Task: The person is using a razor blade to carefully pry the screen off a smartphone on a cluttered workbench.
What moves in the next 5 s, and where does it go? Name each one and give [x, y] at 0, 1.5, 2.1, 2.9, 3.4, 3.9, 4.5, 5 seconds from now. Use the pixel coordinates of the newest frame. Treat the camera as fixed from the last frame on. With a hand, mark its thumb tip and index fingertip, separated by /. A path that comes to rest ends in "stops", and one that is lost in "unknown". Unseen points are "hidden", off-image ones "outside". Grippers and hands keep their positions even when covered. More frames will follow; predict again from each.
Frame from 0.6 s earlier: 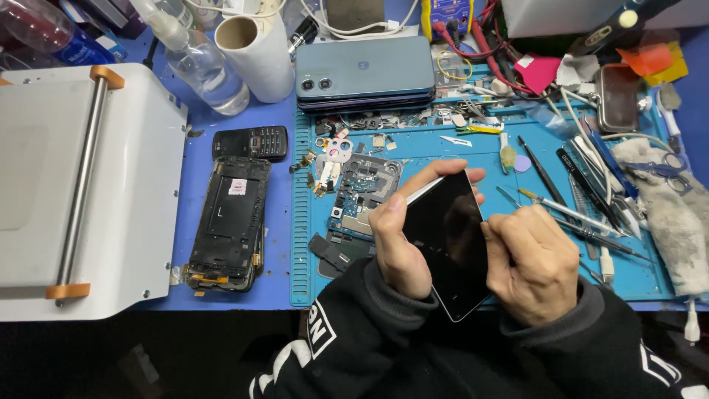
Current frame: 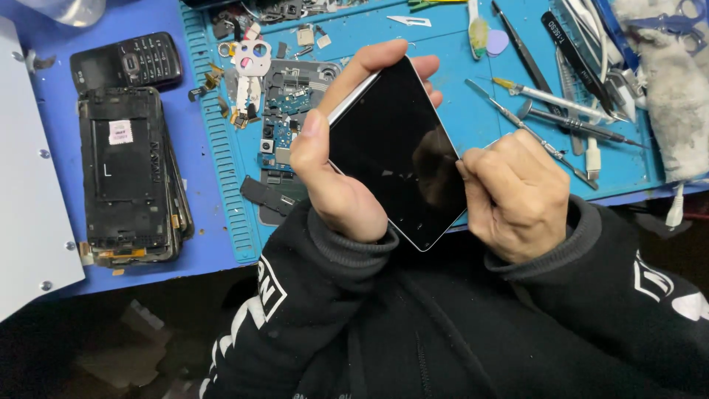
white-edged smartphone with black screen: [399, 153] [382, 152] [380, 159] [384, 154] [383, 167] [386, 165] [391, 158] [389, 148]
thin black prying blade: [461, 160] [405, 73] [410, 82] [406, 64] [414, 85] [428, 106] [445, 131] [455, 152]
left hand: [308, 113]/[399, 62] [304, 105]/[395, 72] [286, 101]/[377, 53] [298, 101]/[392, 47] [305, 100]/[397, 52] [298, 93]/[397, 45] [303, 97]/[400, 46] [307, 100]/[398, 57]
right hand: [466, 164]/[468, 163] [426, 74]/[426, 83] [436, 72]/[439, 68] [414, 72]/[410, 68] [422, 96]/[419, 86] [431, 114]/[434, 115] [449, 138]/[451, 137] [458, 156]/[460, 162]

